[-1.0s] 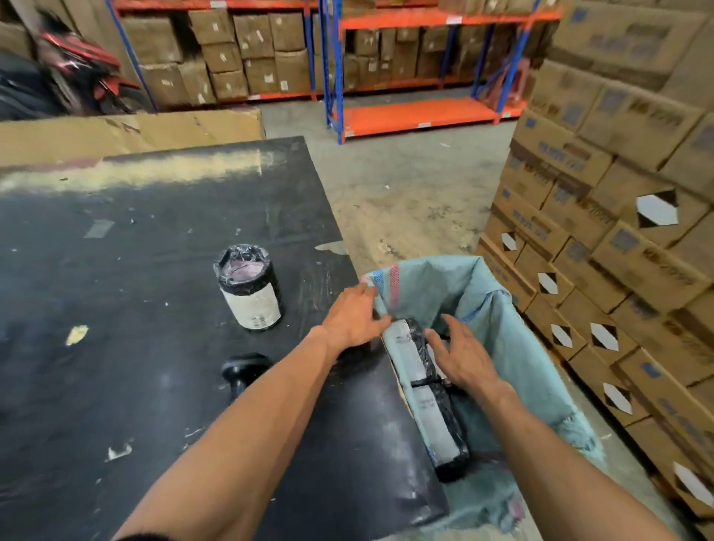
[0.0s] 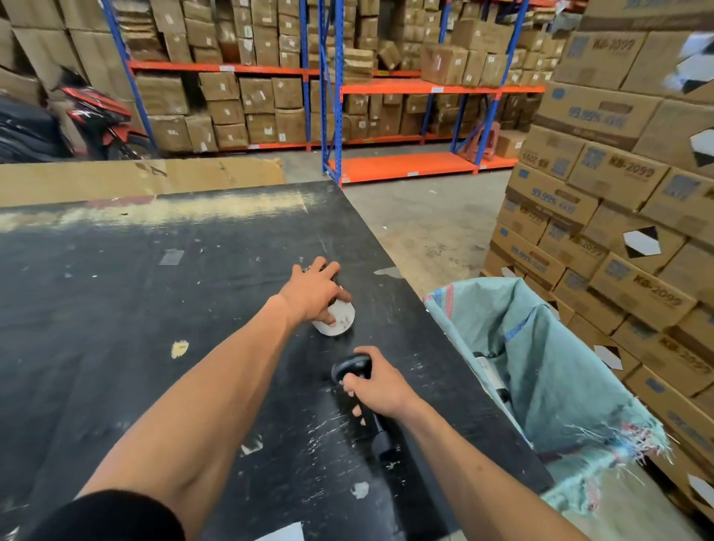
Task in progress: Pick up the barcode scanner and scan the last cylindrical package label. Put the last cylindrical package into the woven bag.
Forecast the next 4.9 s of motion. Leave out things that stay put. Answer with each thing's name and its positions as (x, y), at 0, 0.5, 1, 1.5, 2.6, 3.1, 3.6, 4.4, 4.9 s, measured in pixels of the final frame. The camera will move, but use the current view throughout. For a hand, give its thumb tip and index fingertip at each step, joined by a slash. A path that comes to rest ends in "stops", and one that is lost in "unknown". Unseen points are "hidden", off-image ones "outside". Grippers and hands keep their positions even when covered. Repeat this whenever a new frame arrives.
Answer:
black-wrapped cylindrical package with white label: (331, 312) (283, 330) (279, 314) (286, 313) (283, 314) (286, 316) (306, 320) (508, 279) (514, 367)
black handheld barcode scanner: (366, 399) (359, 335) (354, 329) (366, 331) (361, 328) (363, 342) (371, 401) (378, 389) (378, 389)
left hand: (335, 321)/(350, 296) (289, 338)/(277, 316) (288, 320)/(270, 302) (294, 318)/(277, 301) (290, 319)/(274, 303) (293, 317)/(276, 302) (315, 321)/(296, 303) (470, 277)/(491, 285) (464, 333)/(441, 312)
right hand: (348, 380)/(352, 354) (331, 315)/(341, 289) (323, 296)/(337, 282) (336, 296)/(351, 280) (333, 292)/(348, 277) (334, 309)/(351, 294) (337, 362)/(361, 354) (499, 275)/(511, 261) (511, 374)/(522, 358)

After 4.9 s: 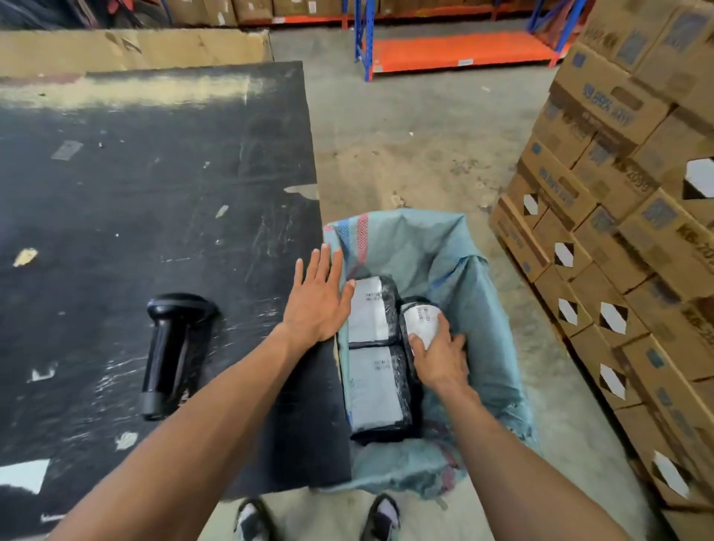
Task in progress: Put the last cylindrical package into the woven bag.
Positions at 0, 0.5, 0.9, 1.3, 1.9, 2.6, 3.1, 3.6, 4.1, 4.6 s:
black-wrapped cylindrical package with white label: (422, 326) (424, 358) (428, 365) (424, 370) (422, 364) (394, 387) (359, 417) (359, 417) hidden hidden
black handheld barcode scanner: (170, 348) (170, 348) (170, 348) (170, 348) (170, 348) (170, 348) (161, 353) (165, 343) (258, 300) (294, 285)
left hand: (350, 280)/(335, 249) (347, 280)/(334, 250) (348, 281)/(335, 250) (348, 279)/(334, 249) (348, 280)/(335, 249) (278, 264)/(269, 243) (115, 353)/(117, 335) (106, 353)/(109, 317) (102, 357)/(108, 316) (119, 348)/(110, 315)
right hand: (416, 333)/(443, 316) (414, 372)/(442, 348) (418, 378)/(444, 355) (409, 381)/(440, 361) (411, 370)/(440, 350) (345, 304)/(367, 288) (120, 318)/(193, 287) (151, 323)/(194, 288) (243, 278)/(282, 248) (275, 261)/(307, 231)

